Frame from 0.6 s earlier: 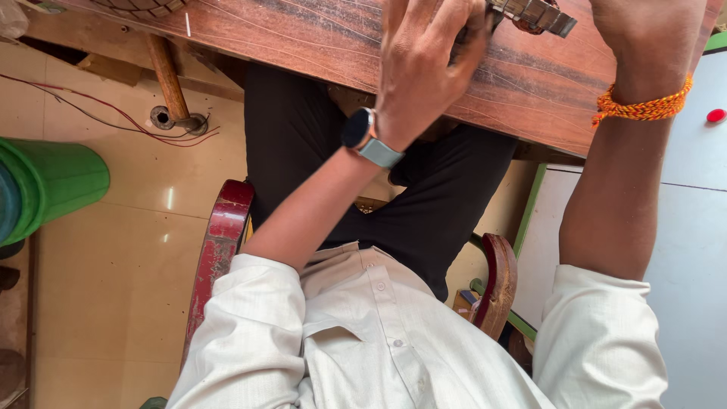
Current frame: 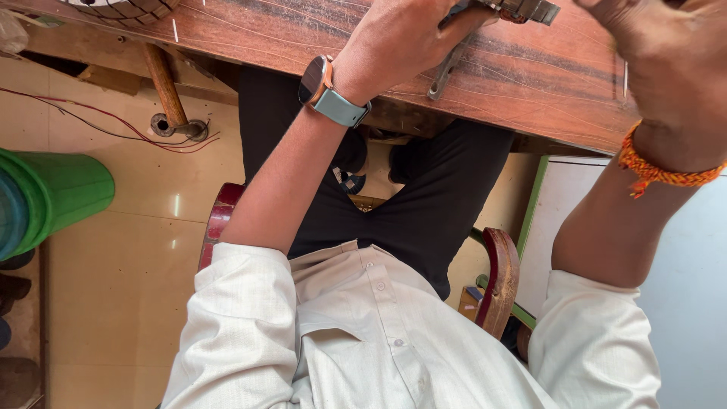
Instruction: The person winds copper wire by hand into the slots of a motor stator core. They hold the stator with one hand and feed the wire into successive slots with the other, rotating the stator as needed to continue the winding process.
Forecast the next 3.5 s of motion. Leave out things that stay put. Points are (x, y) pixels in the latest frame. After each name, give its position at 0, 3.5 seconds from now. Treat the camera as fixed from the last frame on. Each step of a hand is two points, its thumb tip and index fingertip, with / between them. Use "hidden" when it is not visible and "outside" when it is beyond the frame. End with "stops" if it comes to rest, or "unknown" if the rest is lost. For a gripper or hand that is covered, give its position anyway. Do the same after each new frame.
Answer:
left hand: (482, 20)/outside (442, 25)/outside

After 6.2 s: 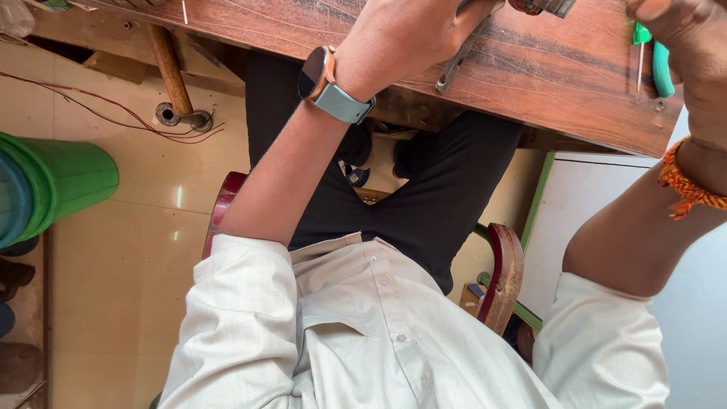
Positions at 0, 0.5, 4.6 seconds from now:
left hand: (487, 7)/outside (472, 34)/(498, 1) (480, 37)/(510, 30)
right hand: (641, 5)/(623, 37) (479, 86)/(483, 87) (491, 94)/(492, 95)

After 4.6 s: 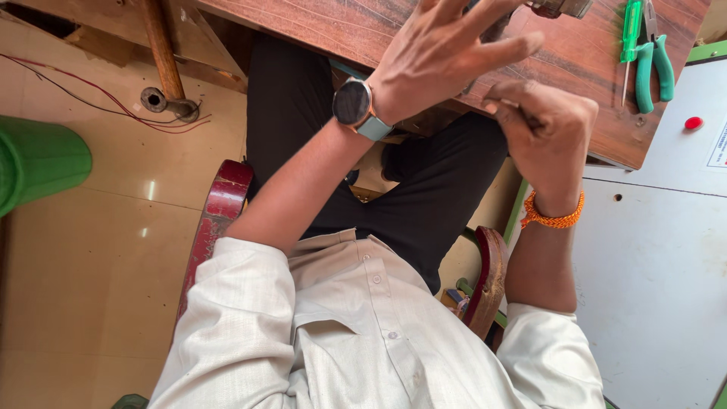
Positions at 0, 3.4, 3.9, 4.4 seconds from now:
slotted stator core with copper coil: (550, 6) (466, 8) (495, 3) outside
left hand: (488, 41)/(519, 35) (472, 30)/(473, 27) (489, 26)/(486, 4) (480, 17)/outside

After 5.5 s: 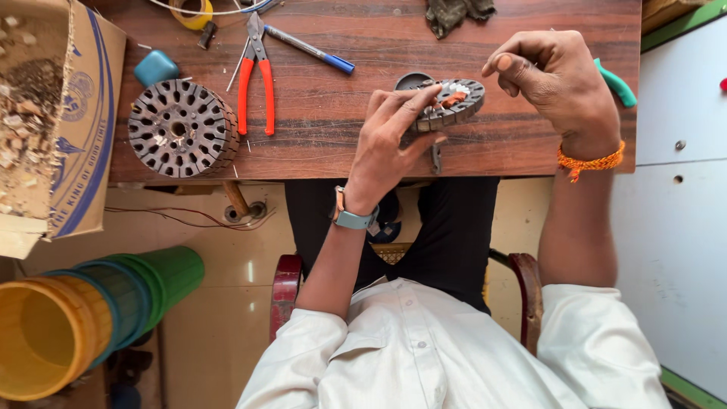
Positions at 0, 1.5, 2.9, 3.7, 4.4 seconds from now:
slotted stator core with copper coil: (441, 105) (441, 106) (441, 106) (436, 104) (424, 106)
thin copper wire: (471, 84) (469, 124) (432, 147) (441, 161) (440, 88)
left hand: (439, 136)/(436, 80) (439, 144)/(441, 103) (424, 136)/(437, 100) (437, 139)/(426, 135) (430, 132)/(419, 138)
right hand: (494, 61)/(489, 73) (486, 135)/(481, 129) (440, 161)/(430, 150) (449, 174)/(449, 165) (440, 71)/(444, 66)

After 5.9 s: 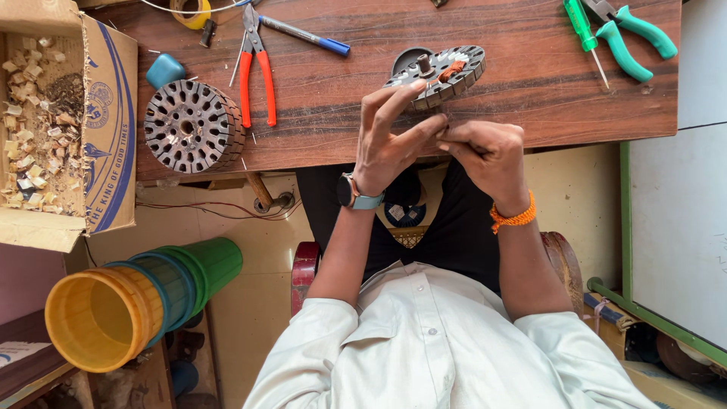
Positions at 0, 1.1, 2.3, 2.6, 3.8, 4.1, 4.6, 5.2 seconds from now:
thin copper wire: (440, 131) (457, 40) (488, 92) (484, 104) (464, 131) (462, 125) (460, 144) (444, 165)
left hand: (445, 135)/(443, 121) (444, 105)/(432, 111) (448, 110)/(430, 41) (448, 110)/(429, 44) (443, 109)/(453, 96) (442, 122)/(465, 100) (449, 112)/(450, 105) (464, 102)/(423, 81)
right hand: (442, 140)/(445, 135) (461, 15)/(470, 15) (510, 102)/(520, 96) (503, 118)/(508, 113) (471, 142)/(473, 139) (468, 131)/(472, 128) (468, 153)/(471, 150) (451, 171)/(452, 168)

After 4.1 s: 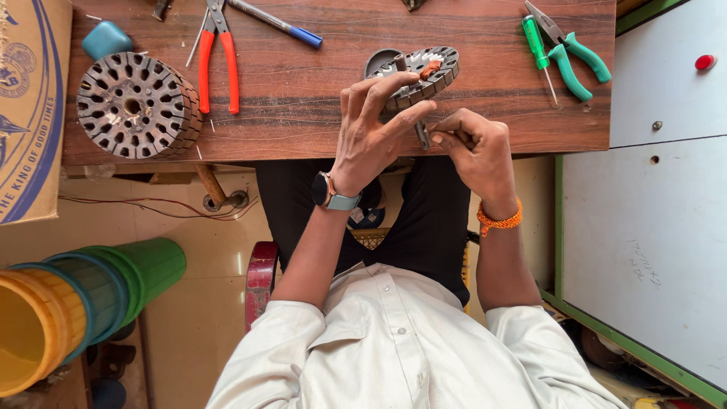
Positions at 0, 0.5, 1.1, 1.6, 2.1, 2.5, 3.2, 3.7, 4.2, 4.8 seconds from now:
thin copper wire: (429, 127) (427, 146) (410, 166) (418, 163) (443, 121) (424, 88) (426, 30) (465, 73) (444, 114) (400, 139)
left hand: (411, 124)/(434, 103) (418, 114)/(419, 107) (433, 105)/(396, 79) (415, 104)/(403, 80) (416, 101)/(406, 79) (418, 103)/(407, 79) (425, 103)/(410, 67) (415, 105)/(419, 72) (416, 111)/(418, 72) (399, 104)/(408, 68)
right hand: (435, 134)/(439, 131) (434, 155)/(438, 153) (417, 172)/(419, 169) (421, 168)/(424, 166) (456, 123)/(466, 122) (432, 81)/(445, 77) outside (490, 66)/(502, 73) (454, 133)/(458, 132) (400, 152)/(405, 151)

